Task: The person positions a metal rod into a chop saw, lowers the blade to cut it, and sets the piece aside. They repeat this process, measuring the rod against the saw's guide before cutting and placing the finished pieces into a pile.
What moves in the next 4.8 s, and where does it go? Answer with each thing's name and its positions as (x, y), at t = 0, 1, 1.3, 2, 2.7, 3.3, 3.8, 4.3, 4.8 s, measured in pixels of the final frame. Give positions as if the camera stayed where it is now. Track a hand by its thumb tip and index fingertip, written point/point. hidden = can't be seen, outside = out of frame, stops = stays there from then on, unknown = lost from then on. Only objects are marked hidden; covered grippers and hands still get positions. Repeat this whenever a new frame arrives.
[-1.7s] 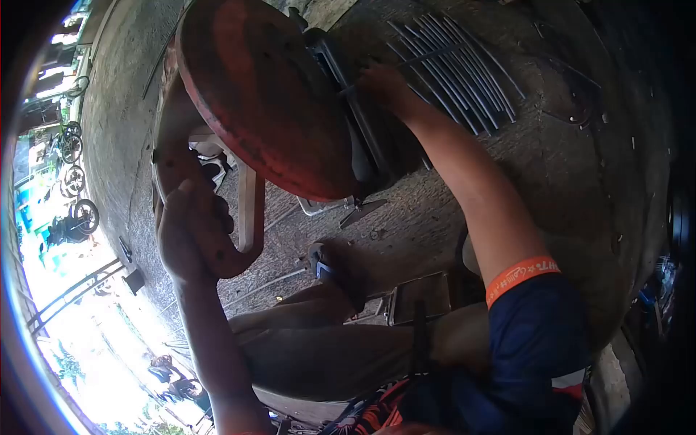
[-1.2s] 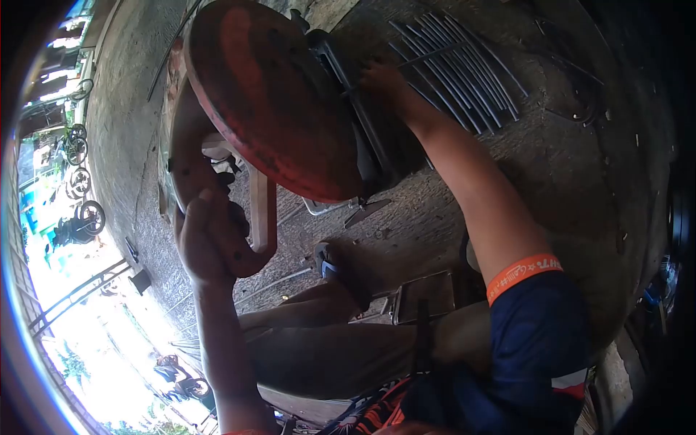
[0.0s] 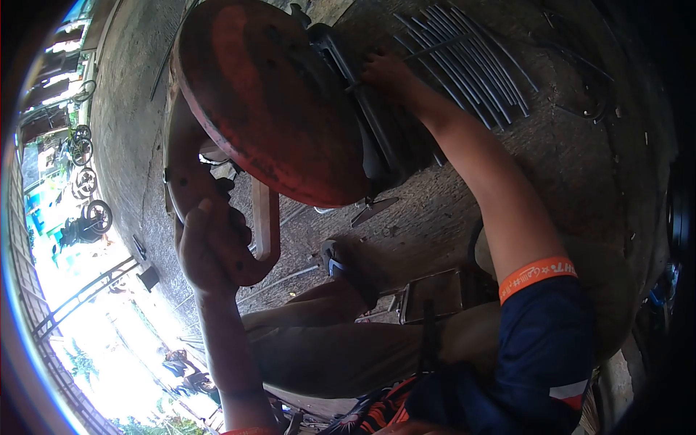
red chop saw head: (257, 124) (258, 126) (258, 124) (267, 126) (260, 162) (262, 166) (258, 134) (255, 126) (255, 126)
metal rod: (409, 58) (409, 60) (408, 59) (414, 58) (420, 77) (420, 77) (420, 77) (405, 56) (406, 55)
left hand: (200, 203)/(214, 188) (201, 203)/(215, 189) (200, 204)/(214, 185) (219, 212)/(223, 190) (218, 208)/(230, 192) (213, 205)/(230, 193) (170, 189)/(198, 171) (211, 162)/(216, 156) (200, 149)/(197, 139)
right hand: (372, 81)/(370, 81) (370, 78)/(373, 80) (374, 79)/(373, 79) (376, 82)/(371, 81) (367, 221)/(377, 205) (380, 219)/(392, 202) (401, 112)/(398, 98) (379, 79)/(377, 79) (381, 81)/(375, 78)

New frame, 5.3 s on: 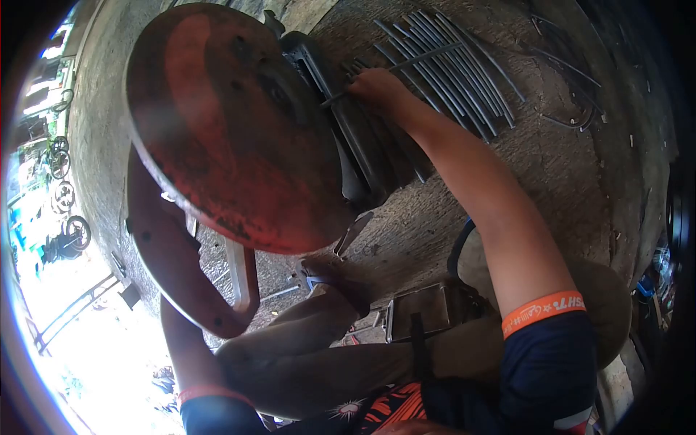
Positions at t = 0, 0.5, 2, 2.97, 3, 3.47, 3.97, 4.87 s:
red chop saw head: (223, 150) (229, 148) (249, 138) (245, 128) (243, 126) (244, 133) (243, 126) (208, 105)
left hand: (124, 189)/(111, 176) (187, 259)/(191, 240) (190, 259)/(187, 233) (185, 244)/(186, 212) (186, 241)/(197, 211) (184, 249)/(199, 220) (178, 233)/(197, 206) (104, 187)/(130, 158)
right hand: (359, 92)/(359, 94) (359, 94)/(357, 95) (345, 237)/(352, 233) (378, 211)/(359, 223) (377, 210)/(359, 223) (379, 207)/(360, 217) (382, 203)/(366, 215) (161, 206)/(167, 95)

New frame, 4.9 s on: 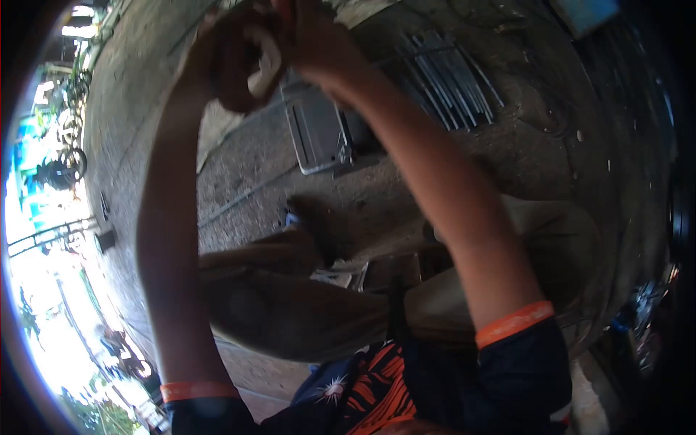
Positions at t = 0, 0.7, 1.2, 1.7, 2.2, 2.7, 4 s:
red chop saw head: (281, 38) (279, 42) (278, 45) (313, 48) (311, 49) (305, 49) (308, 44)

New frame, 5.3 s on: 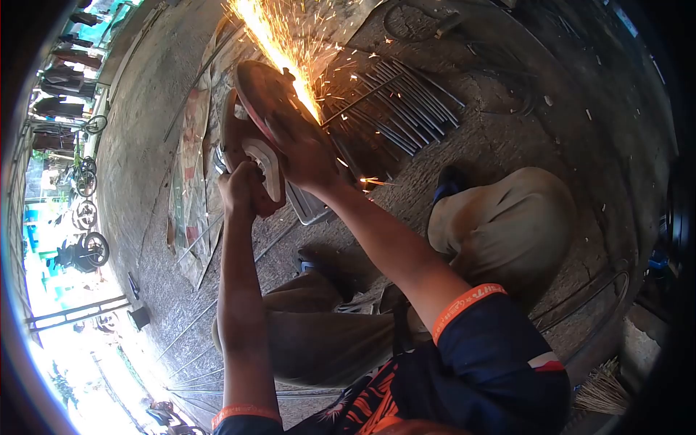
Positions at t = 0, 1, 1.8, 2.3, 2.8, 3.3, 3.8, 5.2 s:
left hand: (248, 163)/(255, 167) (250, 165)/(254, 166) (252, 167)/(256, 167) (253, 169)/(258, 172) (258, 171)/(261, 167) (223, 140)/(230, 139) (217, 128)/(224, 131) (213, 135)/(222, 134)
right hand: (280, 150)/(271, 116) (277, 150)/(272, 119) (279, 153)/(274, 121) (280, 154)/(276, 121) (284, 158)/(281, 123) (357, 180)/(363, 170) (334, 213)/(339, 208) (371, 106)/(366, 102)

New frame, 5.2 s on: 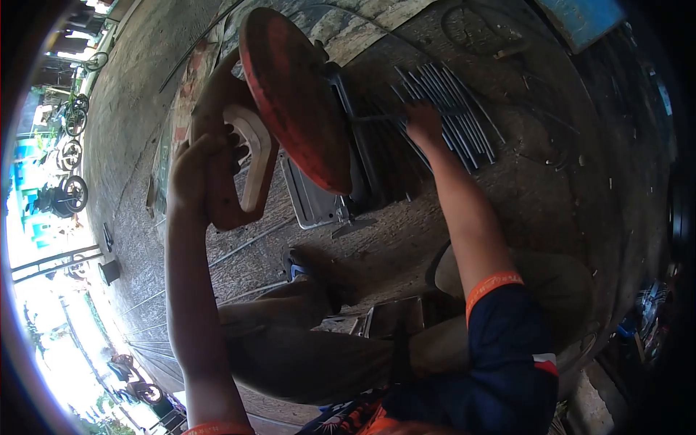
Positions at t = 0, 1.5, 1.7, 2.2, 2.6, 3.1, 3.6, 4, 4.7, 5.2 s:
red chop saw head: (281, 113) (303, 105) stops
metal rod: (411, 115) (397, 121) (392, 123) stops
left hand: (216, 136)/(228, 129) (285, 150)/(267, 73) (285, 149)/(268, 74) (286, 150)/(269, 74) stops
right hand: (411, 116)/(407, 109) (390, 132)/(389, 124) (386, 131)/(384, 124) (382, 129)/(383, 122) (384, 133)/(382, 125) (385, 134)/(383, 129) (386, 134)/(385, 129) (383, 136)/(384, 129) stops

